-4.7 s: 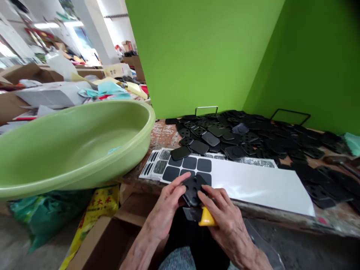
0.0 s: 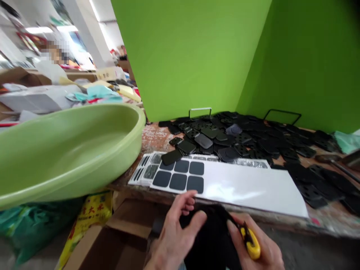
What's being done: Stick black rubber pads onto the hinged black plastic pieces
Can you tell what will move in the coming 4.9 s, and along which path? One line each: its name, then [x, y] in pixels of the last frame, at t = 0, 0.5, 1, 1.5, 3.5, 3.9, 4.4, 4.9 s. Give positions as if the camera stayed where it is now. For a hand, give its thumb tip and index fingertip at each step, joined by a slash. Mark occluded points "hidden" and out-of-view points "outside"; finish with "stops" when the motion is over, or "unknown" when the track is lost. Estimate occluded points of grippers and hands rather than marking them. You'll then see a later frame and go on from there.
yellow utility knife: [251, 242] outside [257, 268] outside [243, 230] [229, 159] [217, 148] [217, 145]
hinged black plastic piece: [220, 221] [203, 244] [210, 246] [208, 245] [209, 199] [210, 143] [201, 137] [203, 132]
left hand: [206, 215]/[202, 201] [200, 234]/[201, 215] [203, 244]/[204, 240] [189, 243]/[196, 223] [175, 165]/[178, 161] [175, 140]/[171, 140] [179, 132]/[175, 129] [164, 119]/[168, 122]
right hand: [230, 227]/[227, 220] outside/[208, 250] [232, 249]/[232, 248] [239, 243]/[240, 244] [227, 203]/[228, 200] [215, 146]/[222, 148] [207, 139]/[209, 138] [205, 137]/[206, 136]

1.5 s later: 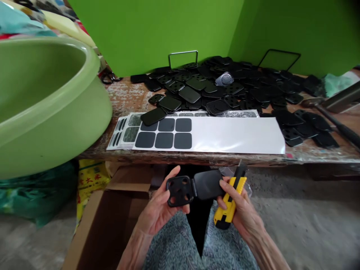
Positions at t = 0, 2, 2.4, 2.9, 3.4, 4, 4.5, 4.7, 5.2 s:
yellow utility knife: [231, 199] [228, 171] [216, 109] [203, 99] [204, 94] [197, 196] [225, 202] [238, 198] [227, 206]
hinged black plastic piece: [195, 187] [195, 151] [195, 93] [184, 87] [185, 77] hidden hidden hidden hidden
hinged black plastic piece: hidden hidden hidden hidden [141, 71] [181, 163] [197, 182] [194, 190] [195, 189]
left hand: [175, 190]/[182, 173] [151, 121]/[156, 118] [151, 96]/[148, 97] [156, 86]/[152, 83] [128, 61]/[137, 68] [175, 160]/[184, 150] [188, 186]/[193, 184] [185, 191]/[189, 187] [171, 196]/[180, 172]
right hand: [223, 181]/[223, 182] [213, 150]/[214, 150] [201, 95]/[208, 98] [190, 88]/[194, 88] [187, 83]/[190, 84] [202, 186]/[187, 171] [217, 195]/[213, 193] [218, 189]/[219, 188] [219, 187]/[220, 186]

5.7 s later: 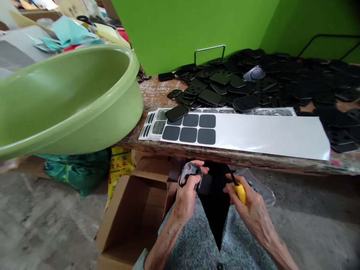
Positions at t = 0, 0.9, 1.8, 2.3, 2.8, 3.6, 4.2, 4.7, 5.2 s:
yellow utility knife: [239, 191] [228, 188] [257, 96] [239, 94] [236, 94] [233, 88] [212, 160] [219, 200] [241, 194]
hinged black plastic piece: [198, 180] [194, 189] [230, 84] [216, 83] [214, 86] [210, 85] hidden hidden hidden
hinged black plastic piece: hidden hidden hidden [184, 75] [167, 85] [171, 87] stops
hinged black plastic piece: hidden hidden hidden hidden hidden [177, 64] [197, 134] [206, 172] [211, 178]
left hand: [199, 175]/[203, 167] [198, 188]/[203, 182] [179, 66]/[178, 70] [176, 63]/[175, 68] [161, 65]/[156, 67] [174, 55]/[173, 60] [192, 130]/[194, 123] [204, 166]/[208, 161] [204, 174]/[212, 179]
right hand: [226, 188]/[224, 180] [220, 184]/[215, 180] [238, 81]/[243, 86] [223, 83]/[228, 86] [222, 86]/[227, 87] [224, 81]/[225, 85] [220, 156]/[205, 140] [221, 193]/[209, 178] [233, 190]/[228, 185]

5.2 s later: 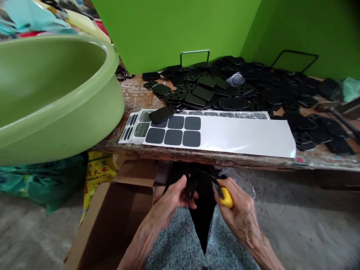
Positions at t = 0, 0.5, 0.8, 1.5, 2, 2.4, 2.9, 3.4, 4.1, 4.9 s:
yellow utility knife: [224, 197] [242, 197] [236, 197] [222, 194] [199, 198] [208, 181] [241, 159] [238, 101] [225, 96] [222, 94]
hinged black plastic piece: [197, 182] [201, 191] [199, 185] [184, 186] [181, 185] [180, 189] [206, 138] [218, 84] [209, 80] [206, 81]
left hand: [189, 178]/[198, 182] [185, 187]/[191, 189] [179, 185]/[184, 169] [179, 178]/[181, 167] [180, 183]/[186, 172] [179, 191]/[187, 183] [173, 113]/[175, 112] unknown
right hand: [218, 193]/[213, 188] [231, 183]/[228, 183] [227, 184]/[225, 184] [211, 189]/[211, 184] [208, 198]/[191, 191] [212, 185]/[203, 183] [220, 148]/[221, 153] [224, 91]/[232, 94] [214, 88]/[220, 87] [212, 86]/[216, 87]

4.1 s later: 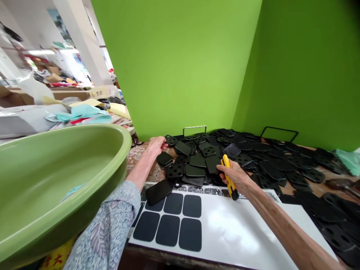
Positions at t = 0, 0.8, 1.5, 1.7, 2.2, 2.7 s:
yellow utility knife: [229, 175] [226, 172] [225, 176] [223, 197] outside outside
hinged black plastic piece: [211, 159] [208, 158] [205, 153] hidden hidden hidden
hinged black plastic piece: hidden [181, 148] [184, 146] [204, 175] outside outside
left hand: [167, 137]/[167, 140] [182, 142]/[175, 140] [188, 145]/[189, 142] [205, 184]/[214, 180] outside/[188, 256] outside
right hand: [217, 166]/[222, 166] [214, 163]/[218, 163] [213, 157]/[211, 162] [216, 171]/[214, 185] outside outside

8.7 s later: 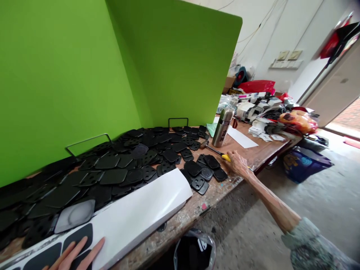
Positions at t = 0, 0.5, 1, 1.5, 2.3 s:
yellow utility knife: [226, 157] [213, 153] [196, 165] [195, 162] [243, 169]
hinged black plastic piece: [220, 174] [220, 174] [220, 174] [220, 174] [230, 167]
right hand: [225, 160]/[227, 158] [210, 155]/[212, 153] [192, 169]/[195, 163] [190, 169]/[194, 160] [230, 162]/[235, 167]

